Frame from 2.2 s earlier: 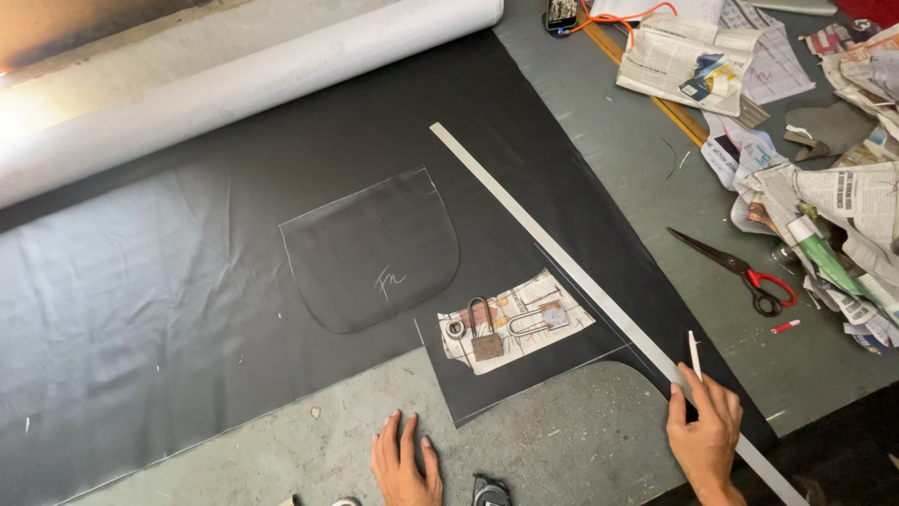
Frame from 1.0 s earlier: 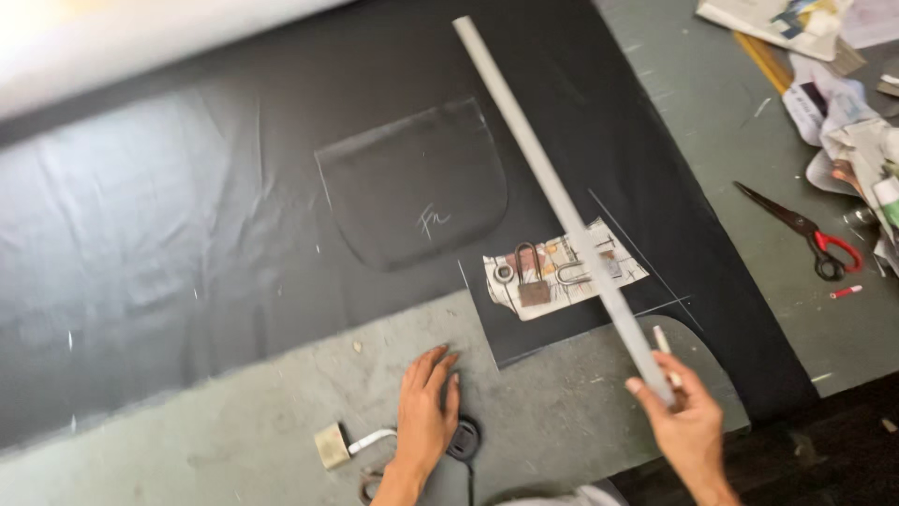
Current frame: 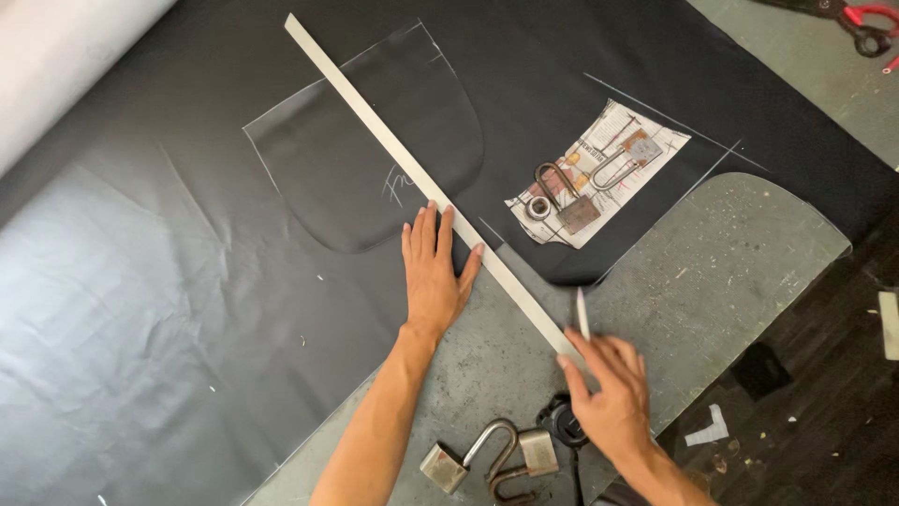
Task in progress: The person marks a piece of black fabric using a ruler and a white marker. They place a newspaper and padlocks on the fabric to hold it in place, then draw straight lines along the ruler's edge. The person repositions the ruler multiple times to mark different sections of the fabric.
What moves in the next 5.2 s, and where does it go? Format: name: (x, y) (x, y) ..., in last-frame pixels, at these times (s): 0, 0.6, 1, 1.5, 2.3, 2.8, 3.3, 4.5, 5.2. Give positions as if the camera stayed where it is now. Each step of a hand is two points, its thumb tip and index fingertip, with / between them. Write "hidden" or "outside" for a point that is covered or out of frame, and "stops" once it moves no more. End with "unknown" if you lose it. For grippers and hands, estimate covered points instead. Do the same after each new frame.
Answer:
long metal ruler: (478, 246) (488, 242) (476, 232) (506, 184) (498, 158) (500, 251) (501, 217) (507, 273) (509, 271)
white marking pencil: (583, 315) (605, 310) (615, 335) (652, 266) (699, 65) (623, 55) outside (596, 85) (476, 158)
black tape measure: (566, 422) (566, 422) (566, 422) (565, 390) (349, 432) (348, 449) stops
brass padlock with rusty shackle: (538, 453) (538, 453) (538, 453) (501, 457) (431, 469) (375, 479) stops
left hand: (483, 248)/(450, 208) (477, 240)/(447, 202) (483, 248)/(457, 214) (586, 401)/(571, 364) (343, 423)/(321, 427) (428, 382)/(387, 367) (531, 365)/(517, 372) (547, 286)/(509, 304) (533, 262)/(503, 285)
right hand: (564, 358)/(571, 326) (578, 359)/(594, 322) (595, 381)/(600, 358) (643, 311)/(644, 296) (714, 131)/(718, 109) (673, 91)/(662, 70) (594, 71)/(578, 18) (580, 96)/(567, 103) (473, 193)/(443, 165)

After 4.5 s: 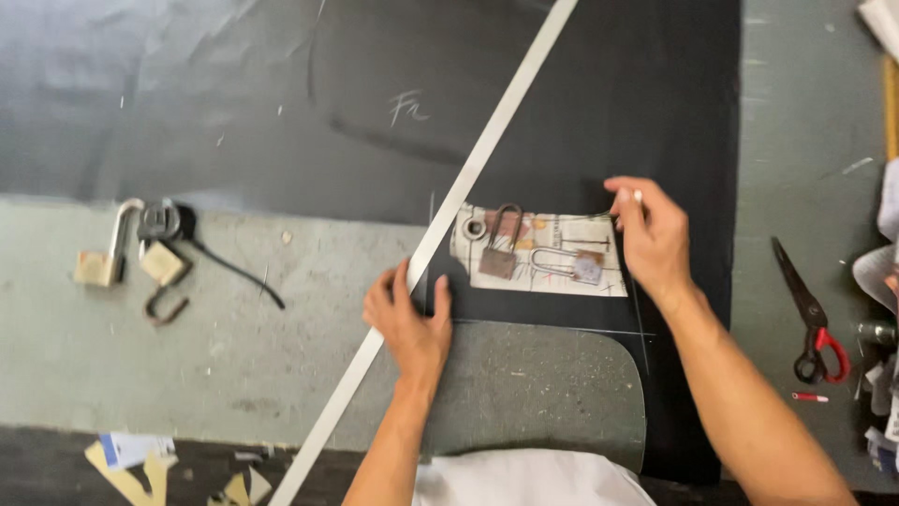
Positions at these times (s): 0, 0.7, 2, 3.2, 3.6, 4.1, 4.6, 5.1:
long metal ruler: (430, 243) (435, 245) (436, 253) (439, 250) (439, 251) (441, 249) (440, 251) (446, 223)
white marking pencil: (638, 201) (511, 145) hidden hidden hidden hidden hidden hidden
left hand: (443, 283)/(405, 264) (455, 258)/(419, 247) (459, 262)/(423, 249) stops
right hand: (619, 195)/(608, 188) (480, 166)/(485, 121) (481, 218)/(480, 124) (482, 221)/(475, 123) (483, 217)/(476, 123) (484, 218)/(477, 125) (483, 218)/(478, 126) (478, 213)/(473, 119)

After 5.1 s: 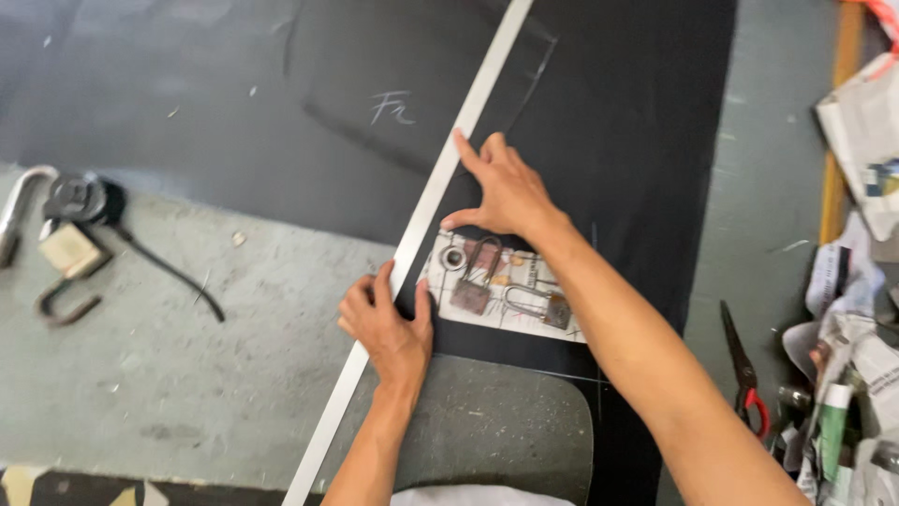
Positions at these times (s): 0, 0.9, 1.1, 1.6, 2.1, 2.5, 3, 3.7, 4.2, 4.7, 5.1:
long metal ruler: (413, 239) (441, 196) (430, 202) (413, 227) (418, 226) (422, 223) (427, 194) (411, 223) (423, 202) (389, 174) (316, 242)
white marking pencil: hidden (582, 243) (596, 236) (462, 213) (459, 199) (446, 213) (464, 172) (390, 334) (680, 316) (691, 359) (685, 348)
left hand: (424, 284)/(391, 263) (421, 236)/(437, 196) (411, 254)/(443, 199) (402, 254)/(434, 197) (403, 257)/(434, 196) (407, 254)/(440, 195) (402, 251)/(434, 190) (399, 247)/(434, 186) (414, 260)/(404, 217) (358, 271)/(363, 240) (407, 352)/(420, 326)
right hand: (447, 233)/(457, 133) (592, 233)/(584, 213) (593, 242)/(593, 231) (478, 230)/(473, 209) (462, 215)/(459, 199) (447, 229)/(445, 224) (477, 168)/(469, 162) (406, 349)/(398, 331) (684, 362)/(681, 339) (673, 396)/(690, 379) (676, 381)/(683, 367)

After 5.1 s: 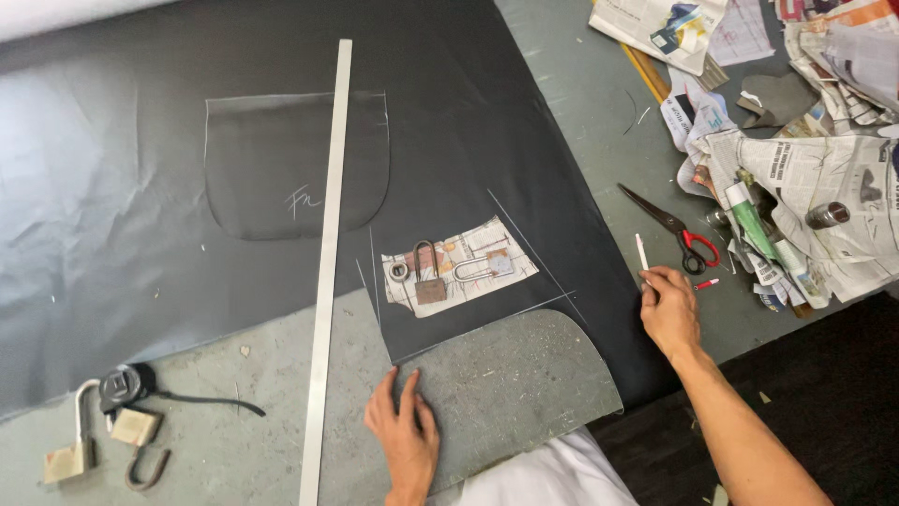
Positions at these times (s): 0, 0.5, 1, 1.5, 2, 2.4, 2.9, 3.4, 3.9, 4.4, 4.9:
white marking pencil: (642, 257) (637, 192) (642, 192) (642, 192) (642, 192) (642, 192) hidden hidden hidden hidden hidden
red and black scissors: (677, 229) (677, 229) (677, 229) (673, 251) (680, 257) (676, 277) (477, 480) (431, 451) stops
left hand: (417, 398)/(411, 371) (431, 433)/(423, 407) (433, 429)/(424, 400) (399, 378)/(392, 349) (389, 373)/(401, 339) (382, 376)/(412, 347) (379, 363)/(409, 353) (388, 390)/(403, 351) (388, 393)/(400, 349) (389, 395)/(404, 356) (389, 397)/(404, 358)
right hand: (645, 284)/(642, 271) (653, 215)/(647, 207) (685, 281)/(682, 263) (717, 302)/(710, 281) (713, 308)/(707, 278) (698, 317)/(694, 274) outside outside outside outside outside

